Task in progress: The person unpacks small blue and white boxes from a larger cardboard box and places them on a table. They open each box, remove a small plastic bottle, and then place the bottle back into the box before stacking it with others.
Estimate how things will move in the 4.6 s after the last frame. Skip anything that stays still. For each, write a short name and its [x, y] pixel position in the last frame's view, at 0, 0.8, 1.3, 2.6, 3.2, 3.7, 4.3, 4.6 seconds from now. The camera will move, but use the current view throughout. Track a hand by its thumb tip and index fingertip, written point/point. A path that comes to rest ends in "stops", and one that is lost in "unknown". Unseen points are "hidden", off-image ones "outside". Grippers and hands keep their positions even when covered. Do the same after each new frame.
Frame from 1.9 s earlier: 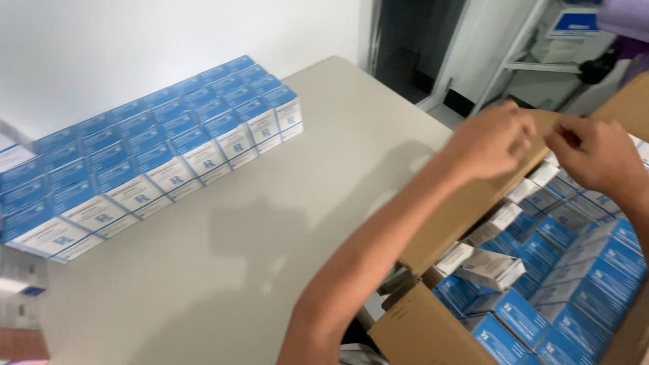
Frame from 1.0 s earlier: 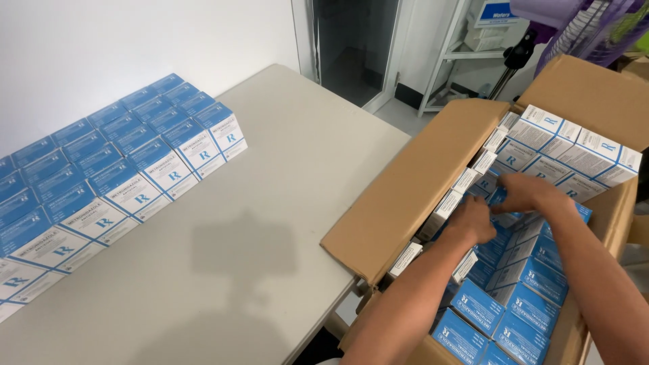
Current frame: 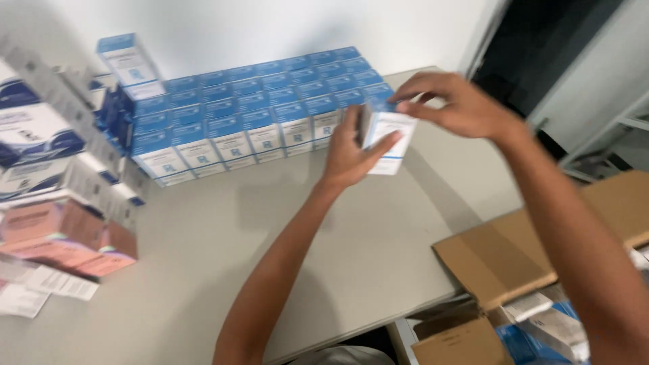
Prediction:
blue and white medicine box: [386, 139] [292, 157] [291, 161] [293, 151] [290, 149] [298, 147] [288, 157] [284, 157]
left hand: [397, 135]/[377, 111] [271, 139]/[278, 135] [274, 141]/[277, 152] [285, 143]/[289, 132] [289, 156]/[280, 131] [287, 137]/[285, 130] [269, 118]/[266, 112] [267, 116]/[266, 112]
right hand: [402, 109]/[395, 102] [302, 132]/[291, 133] [304, 136]/[294, 145] [288, 170]/[291, 123] [268, 161]/[291, 131] [271, 159]/[301, 129] [282, 108]/[283, 102] [278, 113]/[277, 115]

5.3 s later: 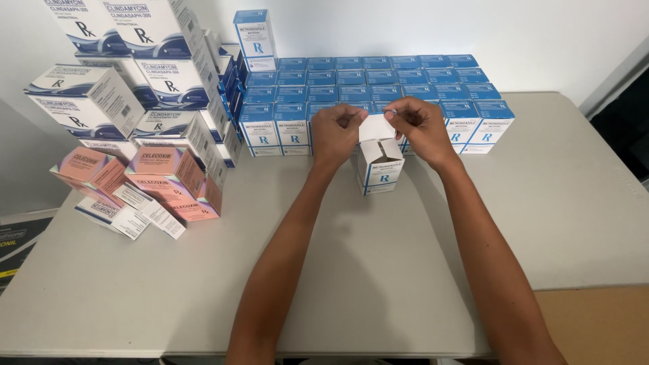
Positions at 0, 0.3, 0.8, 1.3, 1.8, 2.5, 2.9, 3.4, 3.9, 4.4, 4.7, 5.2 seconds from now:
blue and white medicine box: [380, 165] [380, 167] [382, 165] [381, 168] [383, 167] [379, 168] [386, 143] [391, 124] [379, 144] [372, 171] stops
small clear plastic bottle: hidden hidden hidden hidden hidden [379, 156] [382, 143] [382, 123] [381, 119] [358, 108] [354, 102] [382, 104]
left hand: [365, 114]/[363, 114] [367, 113]/[364, 112] [366, 119]/[366, 95] [384, 165]/[377, 141] [386, 149]/[384, 143] [348, 154]/[350, 157] [378, 147]/[376, 137] [379, 130]/[365, 105] [382, 116]/[379, 100] [347, 79]/[351, 67] [329, 77]/[334, 63] [366, 76]/[371, 60]
right hand: [386, 115]/[384, 113] [389, 115]/[394, 115] [397, 117]/[405, 112] [385, 151]/[392, 139] [406, 144]/[402, 137] [391, 181]/[408, 166] [392, 165]/[429, 147] [385, 137]/[413, 130] [387, 158]/[429, 140] [383, 181]/[414, 159] [389, 175]/[414, 156] [384, 121]/[385, 92]

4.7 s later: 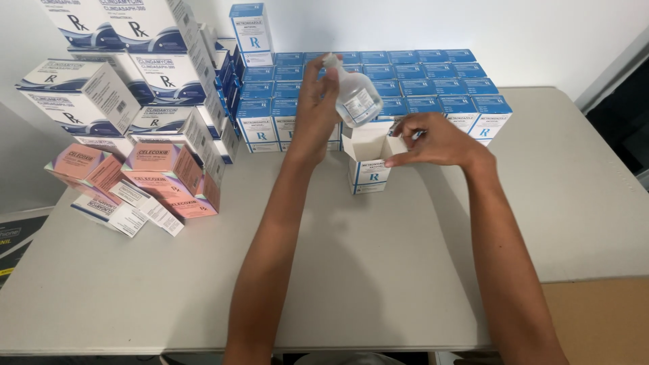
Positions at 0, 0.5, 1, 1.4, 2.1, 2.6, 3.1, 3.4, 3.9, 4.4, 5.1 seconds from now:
blue and white medicine box: [369, 165] [370, 167] [370, 167] [370, 167] [370, 167] [370, 166] [402, 109] [414, 109] [414, 124] [401, 131] [371, 160]
small clear plastic bottle: [356, 96] [384, 99] [383, 81] [378, 82] [371, 106] [378, 136] [390, 113] [397, 114] [405, 129] [396, 136] [372, 147]
left hand: [331, 71]/[335, 58] [368, 71]/[373, 54] [363, 73]/[359, 72] [376, 84]/[368, 66] [357, 93]/[361, 84] [367, 143]/[377, 121] [375, 127]/[395, 117] [381, 125]/[406, 120] [399, 143]/[411, 119] [389, 143]/[390, 126] [353, 142]/[361, 132]
right hand: [390, 170]/[416, 151] [387, 116]/[388, 87] [386, 103]/[392, 66] [376, 108]/[400, 73] [364, 139]/[380, 96] [398, 137]/[396, 137] [418, 86]/[417, 96] [432, 86]/[419, 87] [432, 101]/[428, 96] [421, 104]/[416, 102] [382, 122]/[388, 123]

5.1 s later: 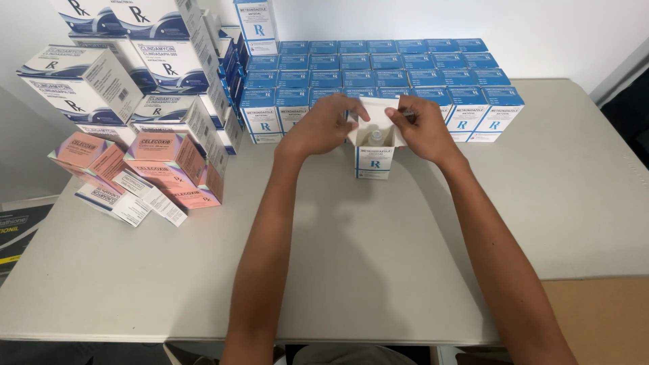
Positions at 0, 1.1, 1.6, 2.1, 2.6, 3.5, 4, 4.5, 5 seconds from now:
blue and white medicine box: [374, 152] [380, 149] [378, 149] [378, 149] [362, 78] [296, 25] stops
left hand: [356, 133]/[365, 123] [345, 136]/[373, 120] [372, 144]/[370, 137] [373, 146]/[366, 147] [354, 111]/[347, 50] [265, 23]/[271, 9] [263, 29]/[253, 2] [263, 38]/outside [315, 22]/outside
right hand: [386, 112]/[393, 114] [399, 135]/[391, 122] [397, 141]/[393, 135] [390, 156]/[403, 142] [370, 83]/[383, 67] [299, 30]/outside [298, 46]/[310, 18] [303, 49]/[311, 24] [351, 51]/[356, 21]

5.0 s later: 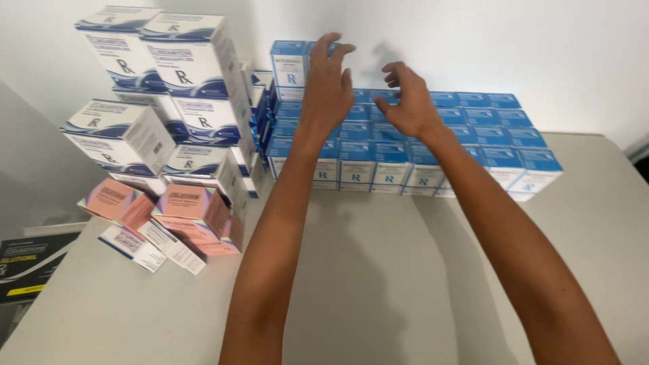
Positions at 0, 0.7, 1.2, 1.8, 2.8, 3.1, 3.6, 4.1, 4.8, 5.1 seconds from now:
blue and white medicine box: hidden hidden hidden outside outside outside [423, 225] [437, 225] [432, 238] [429, 240]
left hand: [342, 71]/[348, 43] outside outside outside outside outside [419, 204]/[423, 203] [423, 214]/[431, 198] [427, 207]/[434, 203] [429, 204]/[441, 200]
right hand: [376, 98]/[384, 70] outside outside outside outside outside [462, 196]/[430, 196] [464, 220]/[437, 192] [441, 260]/[446, 204] [421, 255]/[422, 209]

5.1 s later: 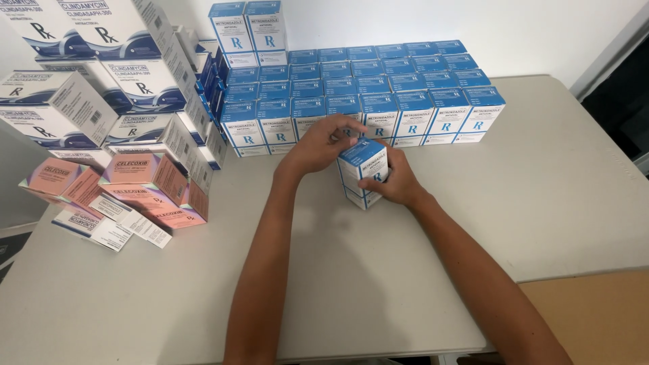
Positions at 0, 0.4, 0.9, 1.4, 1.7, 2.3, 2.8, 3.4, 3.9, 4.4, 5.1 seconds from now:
blue and white medicine box: [364, 173] [366, 165] [362, 166] [365, 163] [370, 161] [363, 154] [360, 161] [357, 164] [358, 168] stops
left hand: [358, 140]/[369, 136] [362, 143]/[361, 137] [358, 144]/[361, 135] [365, 151]/[364, 128] [367, 161]/[366, 126] [351, 118]/[358, 103] [345, 111]/[344, 108] [348, 109]/[347, 109] [347, 111]/[337, 101] [363, 159]/[360, 137] [334, 151]/[328, 150]
right hand: [358, 186]/[360, 151] [374, 154]/[365, 137] [371, 156]/[361, 146] [352, 184]/[367, 141] [351, 177]/[372, 139] [341, 177]/[375, 141] [359, 109]/[358, 97] [361, 111]/[360, 110] [356, 113]/[358, 105] [360, 137]/[358, 130] [387, 143]/[387, 134]

